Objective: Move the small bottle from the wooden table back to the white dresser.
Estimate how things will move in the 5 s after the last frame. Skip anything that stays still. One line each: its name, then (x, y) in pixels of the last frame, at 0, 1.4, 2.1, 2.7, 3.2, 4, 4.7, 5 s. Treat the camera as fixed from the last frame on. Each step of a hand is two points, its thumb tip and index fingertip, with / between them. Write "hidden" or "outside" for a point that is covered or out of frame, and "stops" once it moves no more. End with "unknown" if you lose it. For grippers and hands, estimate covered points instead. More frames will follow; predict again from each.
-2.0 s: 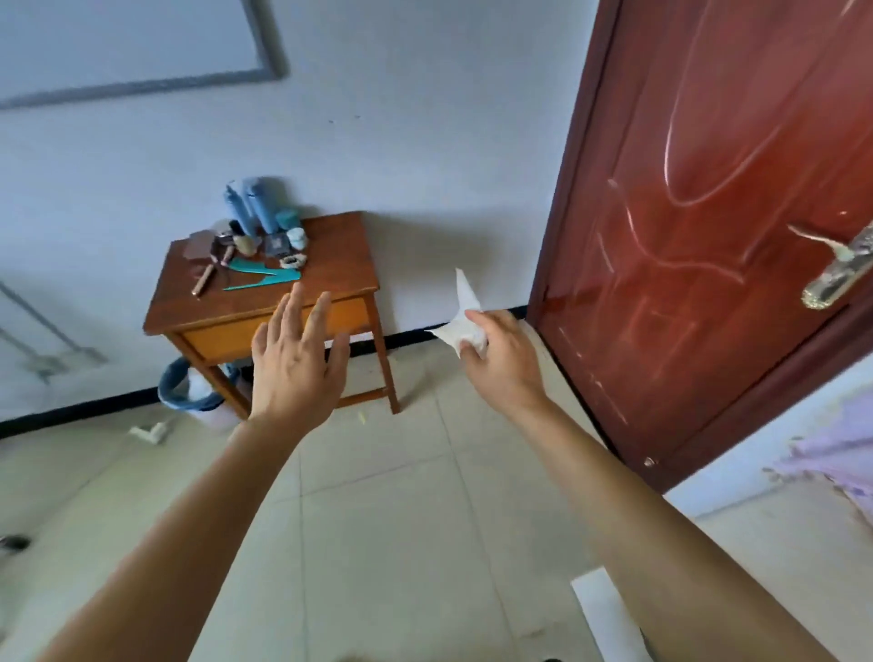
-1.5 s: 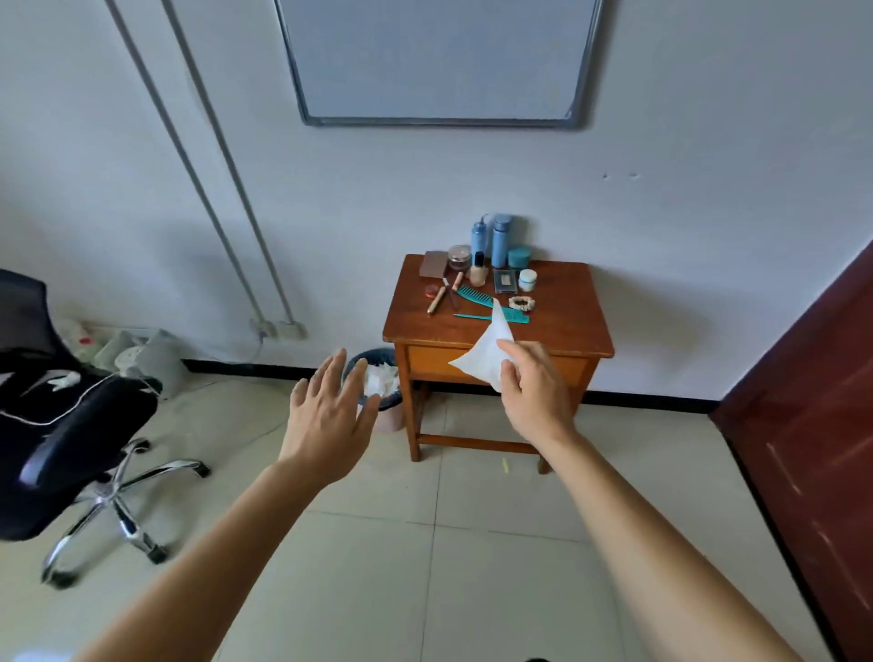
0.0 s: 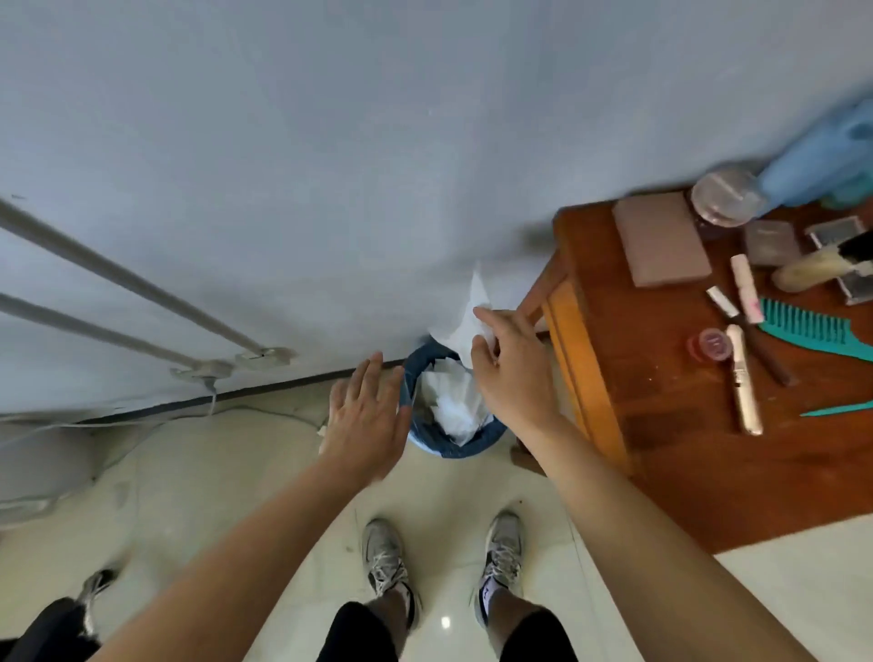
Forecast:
white wipe: (469, 324) (557, 541) hidden hidden hidden hidden hidden hidden
small beige foundation bottle with black cap: (823, 265) (823, 265) (823, 265) (830, 263) (836, 250) hidden hidden hidden
left hand: (408, 401)/(397, 359) (631, 201)/(627, 50) outside outside/(838, 208) (872, 263)/(846, 239) unknown
right hand: (483, 335)/(481, 306) (869, 204)/outside outside outside outside unknown

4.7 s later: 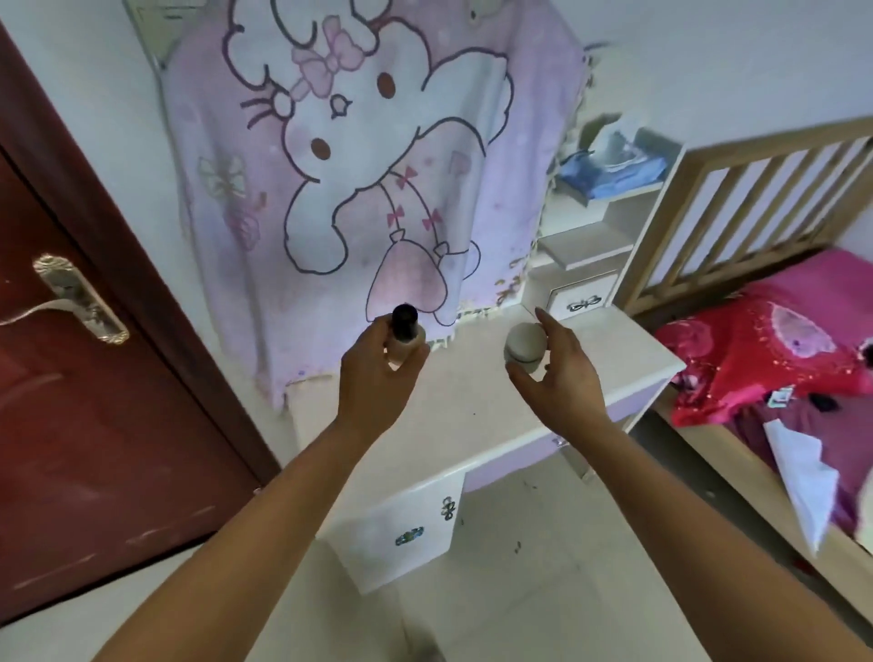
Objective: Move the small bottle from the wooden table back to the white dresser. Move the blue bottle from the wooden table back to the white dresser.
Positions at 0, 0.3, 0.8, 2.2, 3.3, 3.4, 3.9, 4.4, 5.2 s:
small beige foundation bottle with black cap: (404, 336) (479, 273) (497, 291) (492, 312) stops
small white cream jar: (525, 347) (568, 291) (535, 298) (516, 312) stops
left hand: (417, 353)/(404, 343) (492, 284)/(484, 272) (512, 292)/(505, 287) (442, 323)/(400, 313) unknown
right hand: (506, 369)/(538, 317) (555, 301)/(583, 264) (534, 302)/(539, 282) (466, 290)/(458, 255) unknown

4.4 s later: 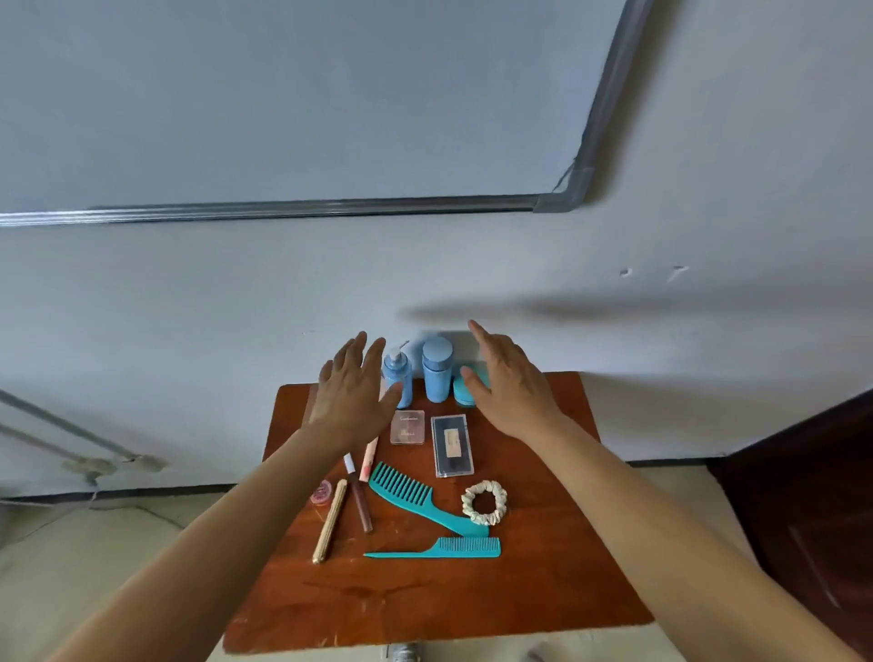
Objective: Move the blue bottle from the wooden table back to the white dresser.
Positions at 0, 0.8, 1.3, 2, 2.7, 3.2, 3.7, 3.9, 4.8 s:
blue pump bottle: (397, 374) (395, 373) (467, 325) hidden hidden hidden hidden hidden hidden
blue bottle with round cap: (436, 369) (440, 369) (575, 339) hidden hidden hidden hidden hidden hidden
left hand: (402, 378)/(381, 333) (412, 380)/(391, 355) (480, 343)/(462, 298) unknown
right hand: (467, 366)/(477, 315) (432, 380)/(438, 345) (567, 344)/(607, 297) unknown

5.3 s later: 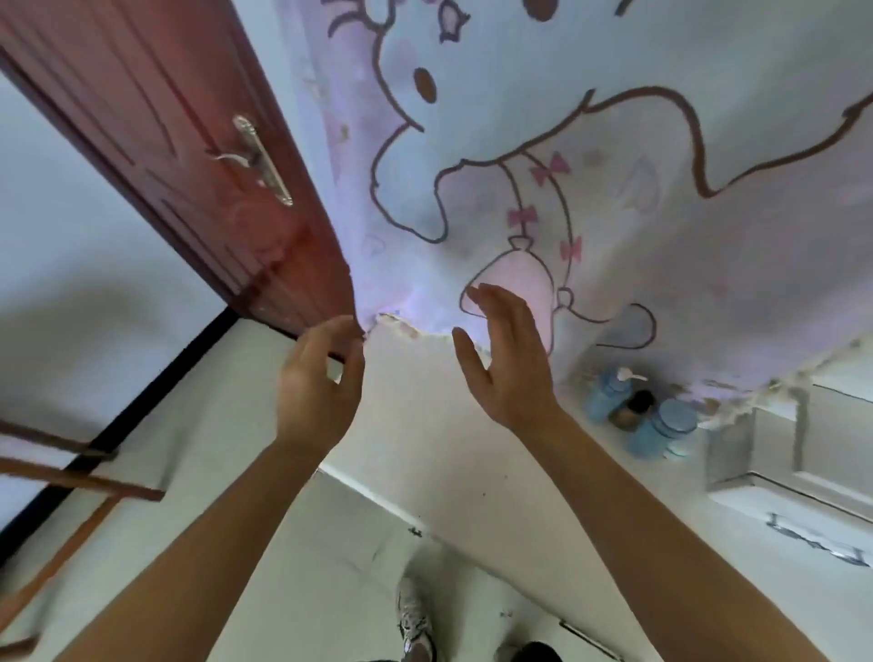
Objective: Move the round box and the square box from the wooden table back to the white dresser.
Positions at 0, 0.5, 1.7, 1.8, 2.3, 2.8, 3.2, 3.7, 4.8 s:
left hand: (364, 345)/(359, 322) outside outside outside outside outside outside outside outside
right hand: (475, 330)/(486, 292) outside outside outside outside outside outside outside outside

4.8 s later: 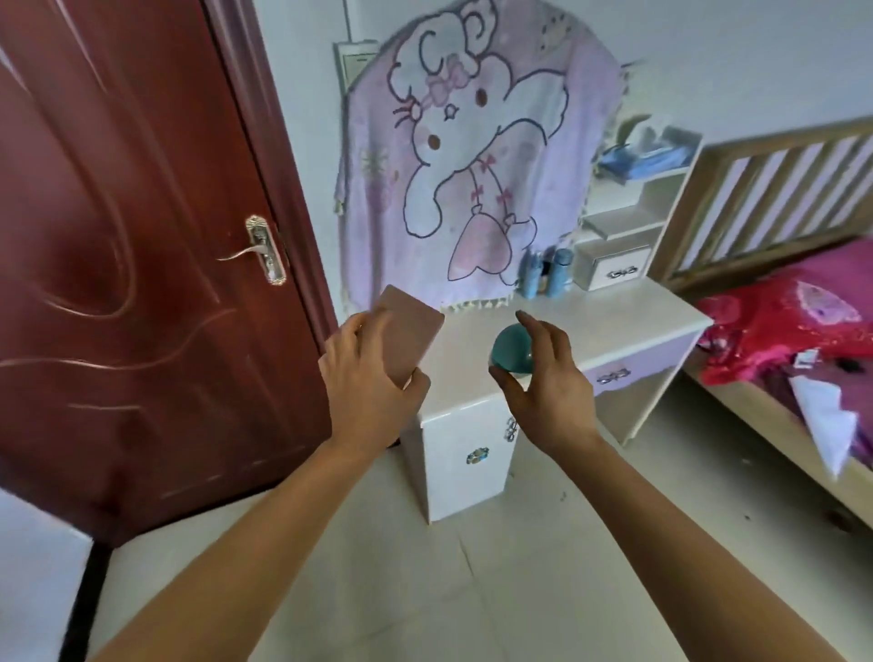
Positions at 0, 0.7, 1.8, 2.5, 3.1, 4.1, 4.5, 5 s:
flat brown rectangular palette: (405, 332) (566, 247) (494, 316) (490, 317) (485, 312) stops
round teal jar: (513, 349) (634, 260) (533, 295) (526, 298) (528, 272) hidden hidden hidden
left hand: (410, 371)/(381, 316) (569, 270)/(556, 235) (509, 318)/(489, 314) (512, 328)/(495, 326) (504, 310)/(486, 295) (376, 620)/outside unknown
right hand: (489, 370)/(517, 318) (619, 276)/(640, 243) (533, 306)/(535, 294) (542, 318)/(531, 304) (535, 291)/(526, 278) (324, 463)/(258, 437) outside unknown

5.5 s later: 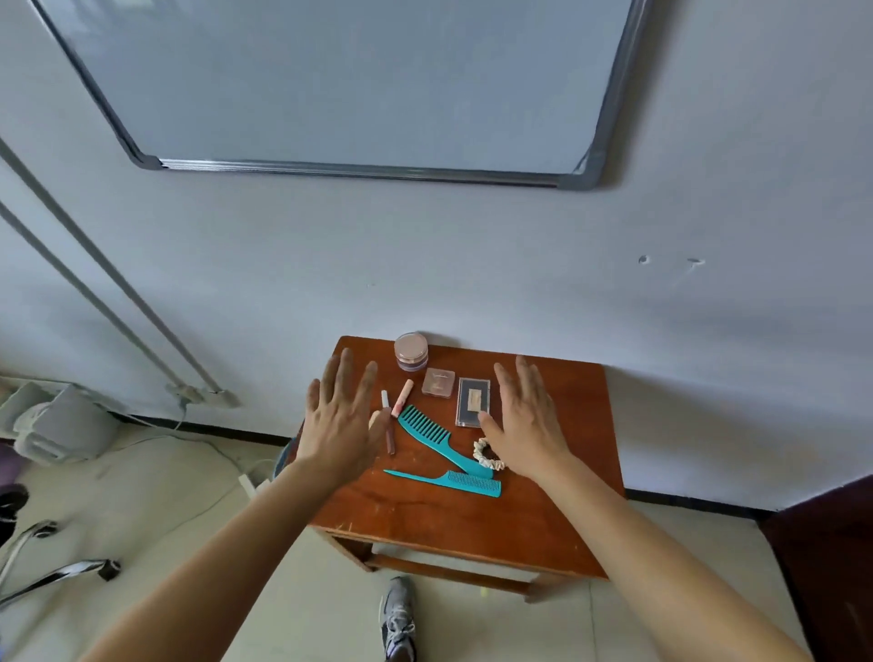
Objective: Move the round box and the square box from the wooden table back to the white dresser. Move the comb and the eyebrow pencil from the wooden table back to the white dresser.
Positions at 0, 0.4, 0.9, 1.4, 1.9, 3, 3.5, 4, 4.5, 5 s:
round pink powder box: (411, 351) (411, 351) (411, 350) (453, 272) (750, 421) hidden hidden hidden hidden hidden
dark rectangular case with clear lid: (472, 401) (472, 401) (474, 393) (556, 307) outside hidden hidden hidden hidden hidden
left hand: (393, 408)/(370, 360) (410, 362)/(401, 327) (423, 359)/(417, 329) (462, 299)/(461, 250) (732, 464)/(790, 397) unknown
right hand: (479, 412)/(503, 361) (461, 384)/(483, 352) (454, 404)/(473, 373) (530, 320)/(552, 285) (854, 654)/outside unknown

